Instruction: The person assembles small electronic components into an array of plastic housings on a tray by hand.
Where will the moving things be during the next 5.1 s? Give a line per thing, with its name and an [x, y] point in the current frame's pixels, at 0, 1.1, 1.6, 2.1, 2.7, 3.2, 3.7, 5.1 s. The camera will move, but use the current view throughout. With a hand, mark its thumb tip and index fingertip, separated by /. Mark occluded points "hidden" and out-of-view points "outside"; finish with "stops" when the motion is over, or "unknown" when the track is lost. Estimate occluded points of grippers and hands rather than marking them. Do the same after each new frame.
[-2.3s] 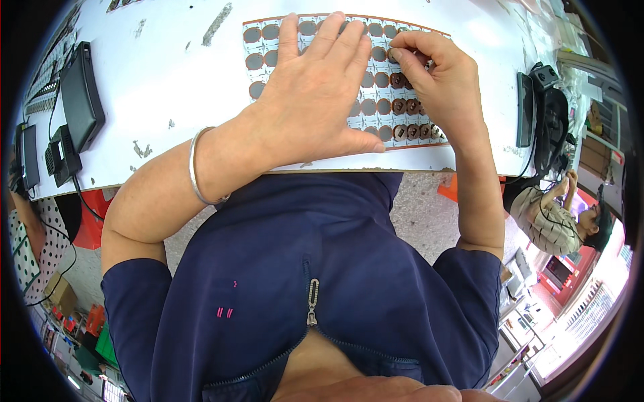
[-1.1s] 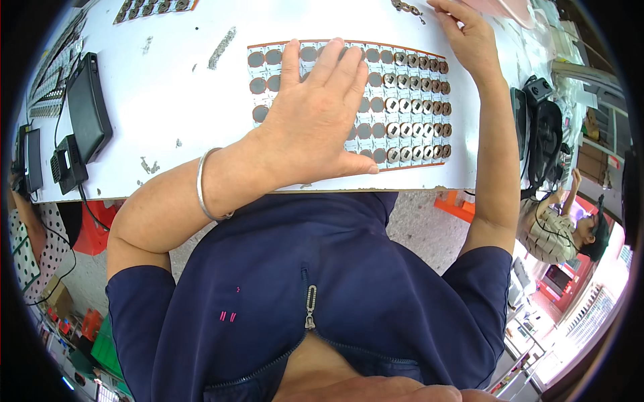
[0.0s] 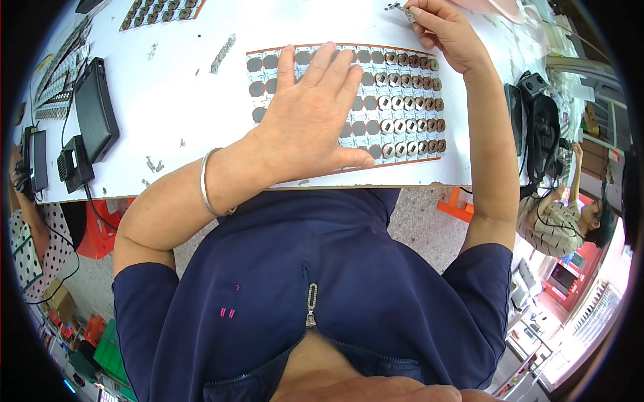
small round metal component: [410, 14] [406, 3] outside outside outside outside outside [411, 13]
left hand: [362, 158]/[353, 69] [344, 15]/outside [382, 2]/[379, 9] outside/[382, 10] outside outside outside [395, 15]/[397, 19]
right hand: [412, 13]/[408, 15] [403, 11]/[397, 6] [393, 7]/[384, 1] [405, 16]/outside [396, 4]/outside [390, 3]/outside [383, 9]/outside [387, 22]/[363, 5]

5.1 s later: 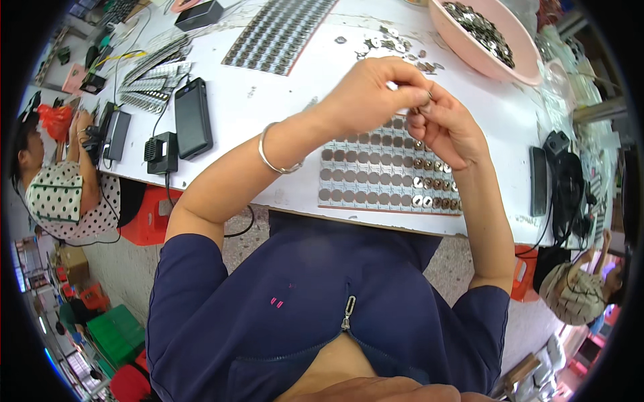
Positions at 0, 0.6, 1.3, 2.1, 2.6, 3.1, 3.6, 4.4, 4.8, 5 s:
small round metal component: [428, 98] [431, 98] [443, 117] [420, 126] stops
small round metal component: [423, 103] [374, 84] [385, 71] stops
left hand: [425, 97]/[428, 99] [373, 83]/[369, 77] [364, 192]/[368, 123] [392, 203]/[398, 138] [395, 205]/[398, 138] [394, 202]/[396, 136] [389, 164]/[387, 106] [305, 19]/[288, 5] [294, 4]/outside [289, 1]/outside
right hand: [422, 101]/[407, 87] [428, 104]/[423, 87] [445, 113]/[437, 105] [422, 125]/[420, 117] [422, 131]/[426, 121] [420, 108]/[422, 103] [428, 106]/[428, 102] [469, 117]/[470, 114] stops

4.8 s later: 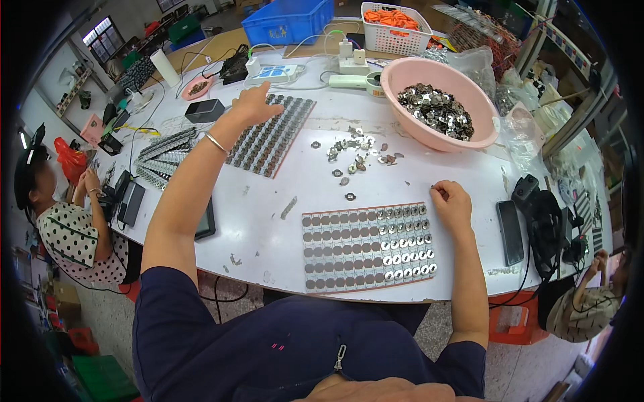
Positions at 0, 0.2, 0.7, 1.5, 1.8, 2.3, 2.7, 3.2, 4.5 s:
blue plastic bin: [289, 21] [289, 21] [289, 21] [289, 21] [289, 21] [289, 21] [289, 21] [289, 21] [389, 5]
left hand: [279, 110]/[265, 85] [276, 106]/[263, 82] [271, 89]/[258, 66] [303, 68]/[289, 43] [318, 77]/[308, 48] [349, 149]/[357, 110] [371, 219]/[393, 183] unknown
right hand: [433, 191]/[434, 190] [433, 191]/[434, 190] [433, 193]/[435, 192] [433, 196]/[436, 194] [429, 195]/[431, 192] [426, 195]/[429, 193] [426, 195]/[426, 190] [425, 195]/[427, 190] [419, 18]/outside

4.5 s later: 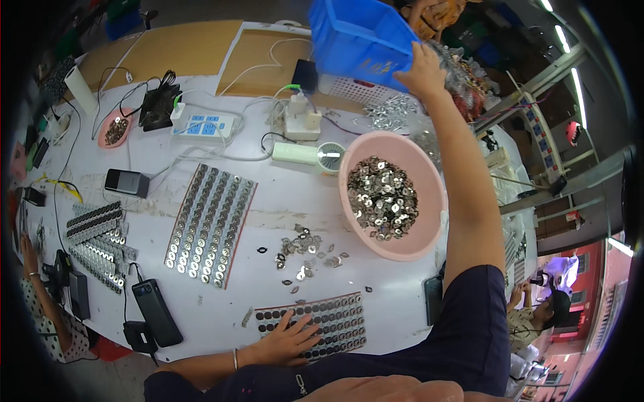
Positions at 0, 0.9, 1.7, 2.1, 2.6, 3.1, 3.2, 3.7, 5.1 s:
blue plastic bin: [364, 42] [382, 54] [527, 205] [541, 278] [529, 337] [518, 369] [517, 372] [515, 377] outside
left hand: [307, 363]/[317, 337] [306, 362]/[316, 340] [297, 349]/[307, 329] [302, 338]/[311, 322] [336, 342]/[346, 331] [342, 348]/[349, 340] [343, 348]/[351, 340] [352, 352]/[363, 344] [303, 326]/[316, 318]
right hand: [397, 73]/[411, 44] [399, 62]/[405, 39] [489, 236]/[507, 225] [484, 296]/[503, 296] [481, 346]/[494, 346] [480, 367]/[490, 370] [479, 370]/[489, 373] [477, 377]/[489, 379] outside

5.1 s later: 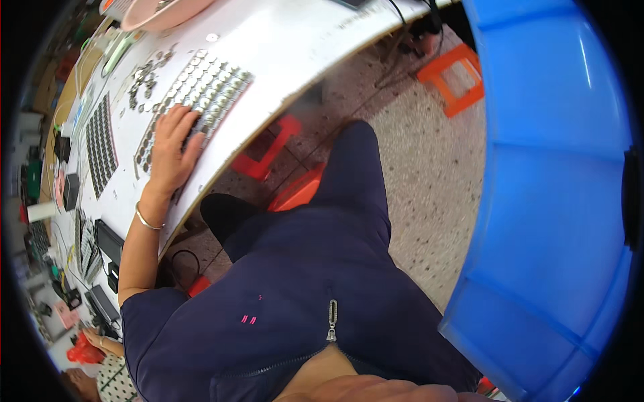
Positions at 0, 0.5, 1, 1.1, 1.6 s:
blue plastic bin: [548, 201] [438, 208] [400, 215] [397, 212] [403, 224]
black plastic bin: hidden [237, 143] [321, 112] [328, 124] [423, 200]
left hand: [197, 134]/[194, 113] [282, 151]/[268, 114] [310, 151]/[293, 148] [318, 154]/[297, 152] [400, 207]/[386, 196]
right hand: [545, 255]/[565, 245] [444, 222]/[460, 213] [384, 219]/[400, 207] [385, 216]/[405, 202] [379, 212]/[387, 195]

